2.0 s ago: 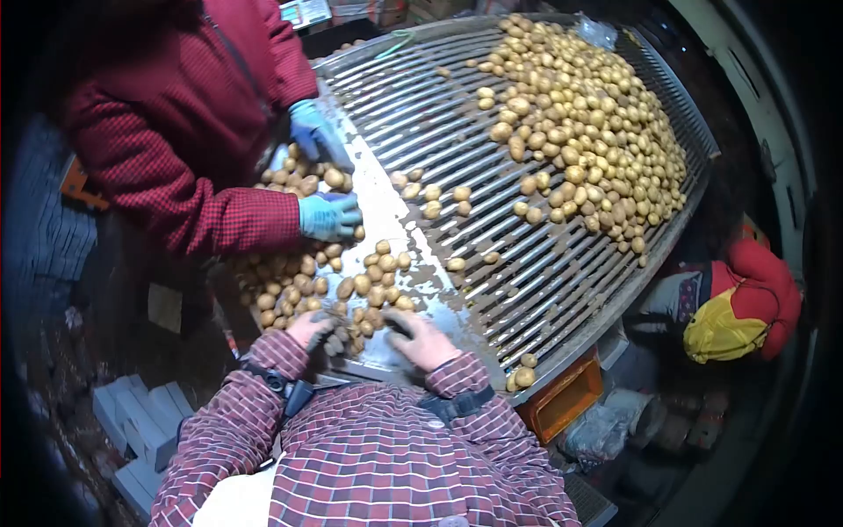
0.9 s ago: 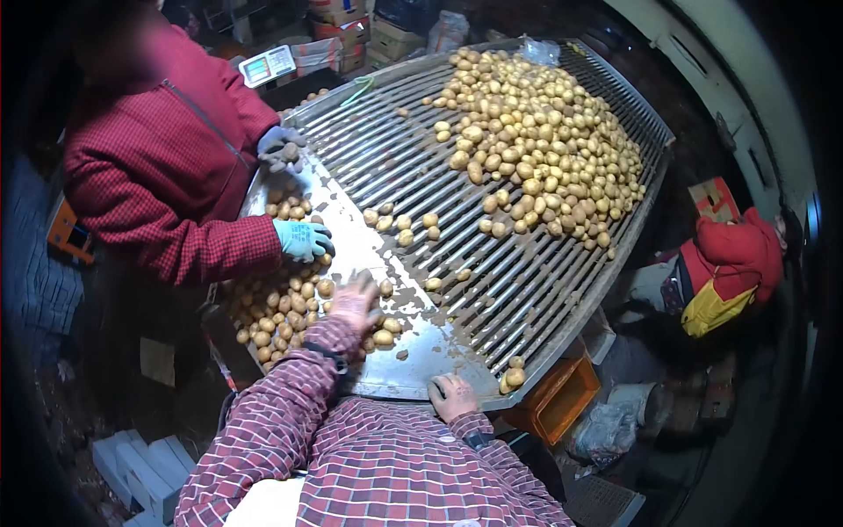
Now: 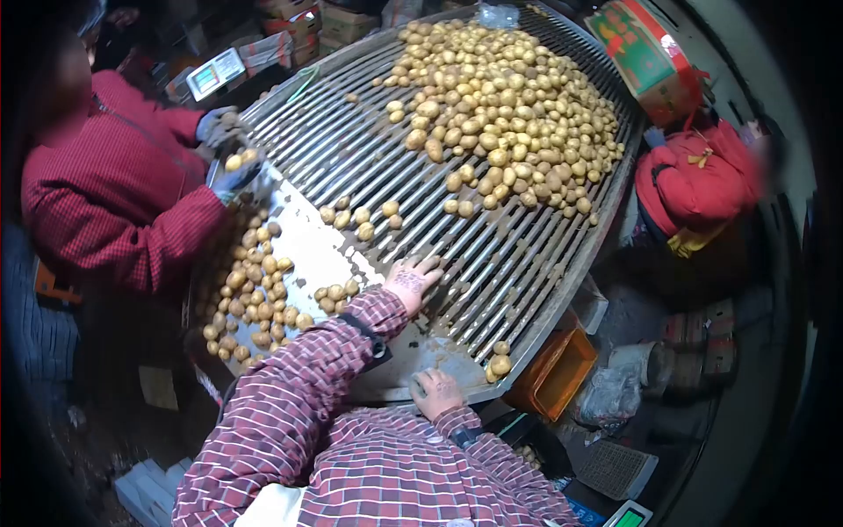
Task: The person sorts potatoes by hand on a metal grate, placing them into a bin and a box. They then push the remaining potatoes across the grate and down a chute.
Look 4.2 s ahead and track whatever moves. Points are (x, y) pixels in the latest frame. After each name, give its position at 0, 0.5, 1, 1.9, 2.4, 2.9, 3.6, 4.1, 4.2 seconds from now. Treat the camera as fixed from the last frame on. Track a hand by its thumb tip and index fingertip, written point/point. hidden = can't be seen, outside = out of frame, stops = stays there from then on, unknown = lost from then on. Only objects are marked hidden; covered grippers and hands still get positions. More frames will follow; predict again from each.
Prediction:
round yellow potato: hidden hidden hidden (398, 241) (398, 241) (398, 241) (397, 237) (433, 363) (426, 367)
small batch of potatoes: (337, 296) hidden hidden (317, 310) (313, 360) (289, 334) (267, 307) stops
handful of loose potatoes: (358, 219) (358, 219) (358, 219) (299, 306) hidden hidden hidden hidden hidden
left hand: (425, 295)/(437, 273) (450, 240)/(449, 213) (442, 218)/(442, 203) (386, 313)/(384, 287) (273, 359)/(266, 343) (349, 370)/(350, 340) (404, 258)/(411, 238) (393, 346)/(396, 312) (363, 312)/(361, 291)
right hand: (414, 386)/(417, 378) (412, 391)/(416, 381) (411, 393)/(412, 382) (413, 385)/(415, 378) (412, 385)/(416, 378) (414, 386)/(417, 378) (413, 389)/(416, 379) (443, 350)/(432, 340) (436, 354)/(425, 348)

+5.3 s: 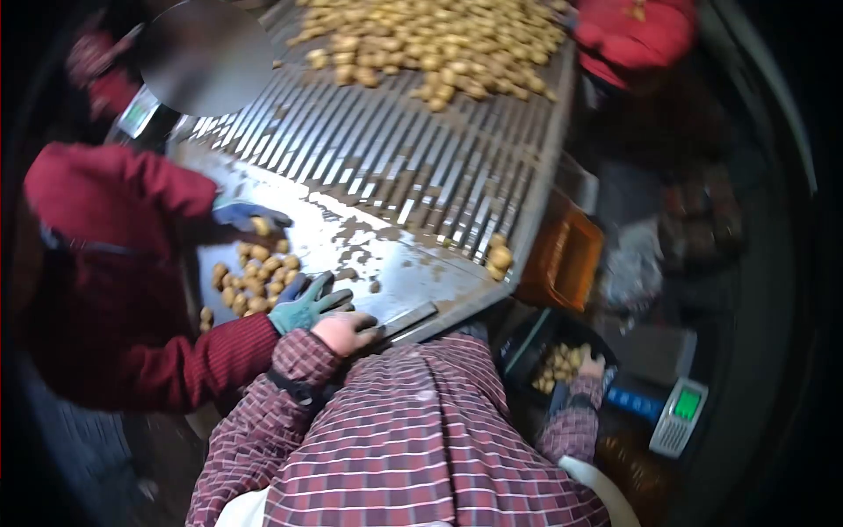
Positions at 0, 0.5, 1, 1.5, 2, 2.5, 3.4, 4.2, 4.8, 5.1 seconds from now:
metal bar: (402, 320) (402, 320) (388, 333) (390, 304) (310, 286) (240, 313) (219, 357) (230, 341) stops
left hand: (372, 334)/(369, 322) (351, 333)/(342, 320) (325, 281)/(315, 265) (295, 292)/(284, 277) (310, 343)/(304, 336) (310, 394)/(299, 381) (247, 345)/(225, 332) (256, 342)/(234, 328) (263, 318)/(237, 305) (312, 248)/(289, 232)
right hand: (587, 342)/(596, 336) (406, 327)/(403, 315) (416, 333)/(408, 314) (438, 316)/(428, 296) (352, 314)/(359, 294) (277, 350)/(281, 325) (301, 345)/(302, 333) (370, 342)/(370, 334) (386, 324)/(385, 313) (479, 243)/(481, 229)

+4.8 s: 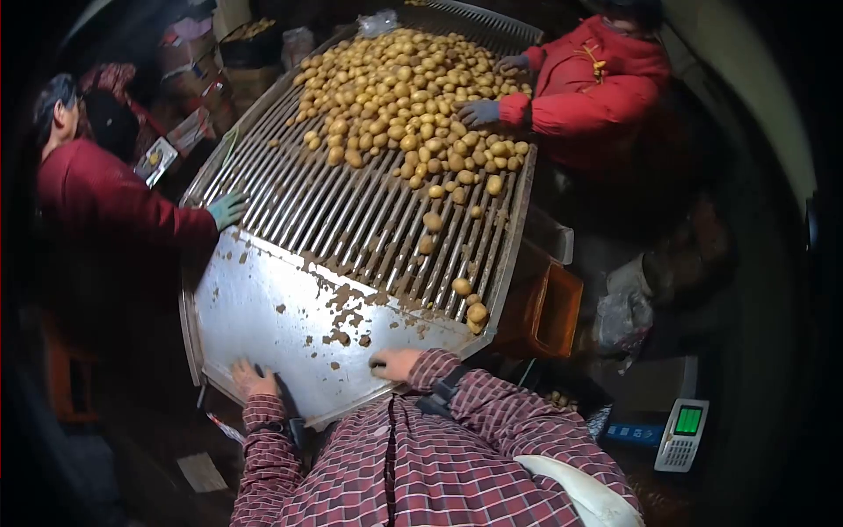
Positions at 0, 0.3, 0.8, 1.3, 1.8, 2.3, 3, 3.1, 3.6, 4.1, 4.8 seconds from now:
pair of large potatoes: hidden hidden hidden hidden hidden hidden hidden hidden hidden (330, 272) (414, 289)
large batch of potatoes: (402, 142) (402, 142) (402, 142) (387, 139) (374, 208) (370, 251) (328, 243) (339, 249) (352, 259) (365, 246) (347, 257)
left hand: (267, 370)/(244, 357) (310, 311)/(290, 296) (324, 301)/(304, 286) (325, 304)/(305, 287) (326, 302)/(306, 285) (328, 295)/(303, 281) (325, 302)/(303, 286) (325, 303)/(303, 286) (326, 305)/(304, 289) (321, 305)/(304, 287) (338, 295)/(327, 281)
right hand: (375, 373)/(374, 365) (451, 300)/(453, 288) (425, 165)/(432, 148) (386, 99)/(398, 92) (378, 179)/(377, 164) (369, 97)/(376, 86) (342, 206)/(339, 193) (362, 218)/(361, 206) (339, 125)/(335, 110) (394, 179)/(379, 169) (426, 287)/(411, 271)

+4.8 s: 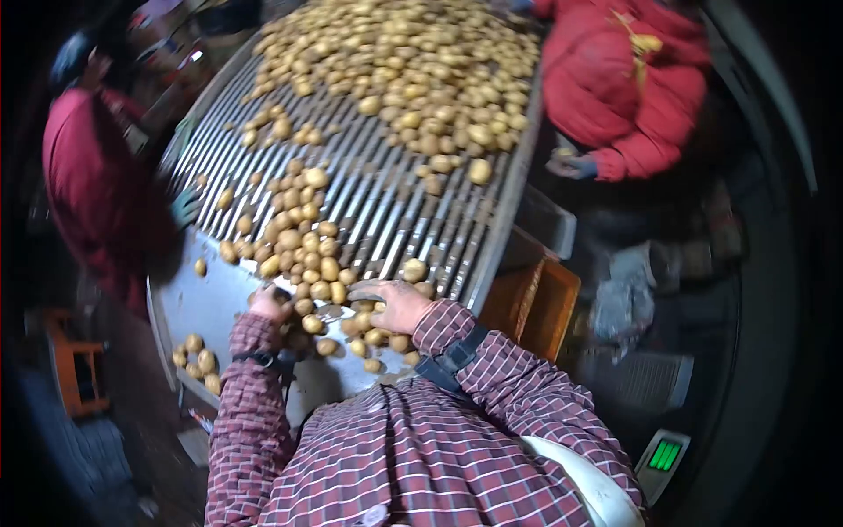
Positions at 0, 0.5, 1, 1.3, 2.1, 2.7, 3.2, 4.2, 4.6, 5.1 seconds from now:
pair of large potatoes: (367, 303) (464, 326) hidden hidden hidden hidden hidden hidden hidden hidden
large batch of potatoes: (303, 257) (296, 242) (296, 242) (296, 242) (296, 242) (296, 242) (296, 242) (347, 222) (351, 230) (327, 275)
left hand: (290, 305)/(280, 288) (430, 333)/(439, 294) (343, 330)/(341, 310) (279, 383)/(271, 368) (212, 355)/(199, 353) (251, 310)/(229, 305) (252, 312)/(230, 304) (249, 309)/(230, 302) (297, 188)/(282, 170) (306, 238)/(300, 217)
right hand: (370, 316)/(355, 295) (490, 319)/(469, 300) (562, 312)/(565, 301) (425, 300)/(435, 251) (414, 268)/(413, 246) (427, 99)/(446, 77) (386, 105)/(394, 96) (390, 160)/(388, 140) (474, 133)/(484, 126) (331, 268)/(324, 230)

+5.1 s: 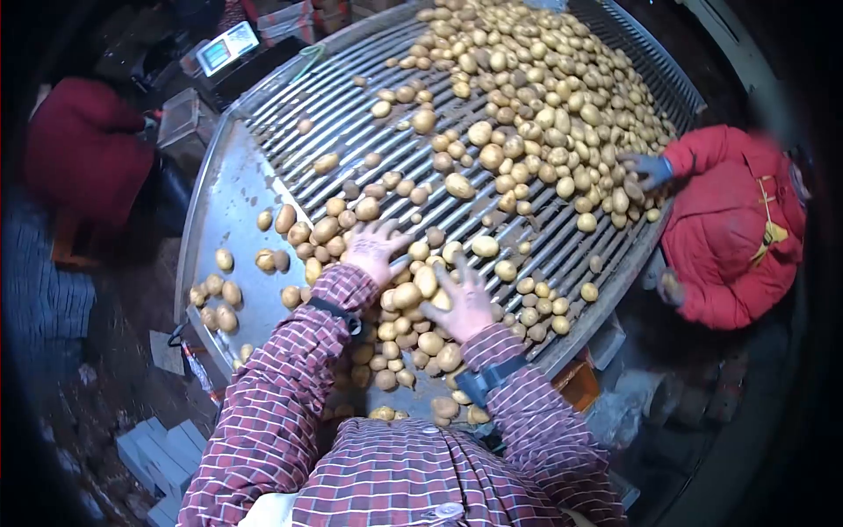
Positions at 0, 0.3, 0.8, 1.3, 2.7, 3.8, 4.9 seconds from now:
large batch of potatoes: (402, 296) (333, 306) (287, 322) stops
left hand: (406, 260)/(409, 233) (312, 276)/(306, 252) (267, 383)/(245, 366) (274, 388)/(256, 374) (282, 400)/(268, 377) (282, 394)/(271, 375) (285, 402)/(274, 375)
right hand: (422, 308)/(433, 265) (347, 358)/(339, 317) (405, 380)/(397, 348) (375, 367)/(367, 335) (364, 389)/(368, 364) (360, 405)/(362, 378) (354, 409)/(361, 384)

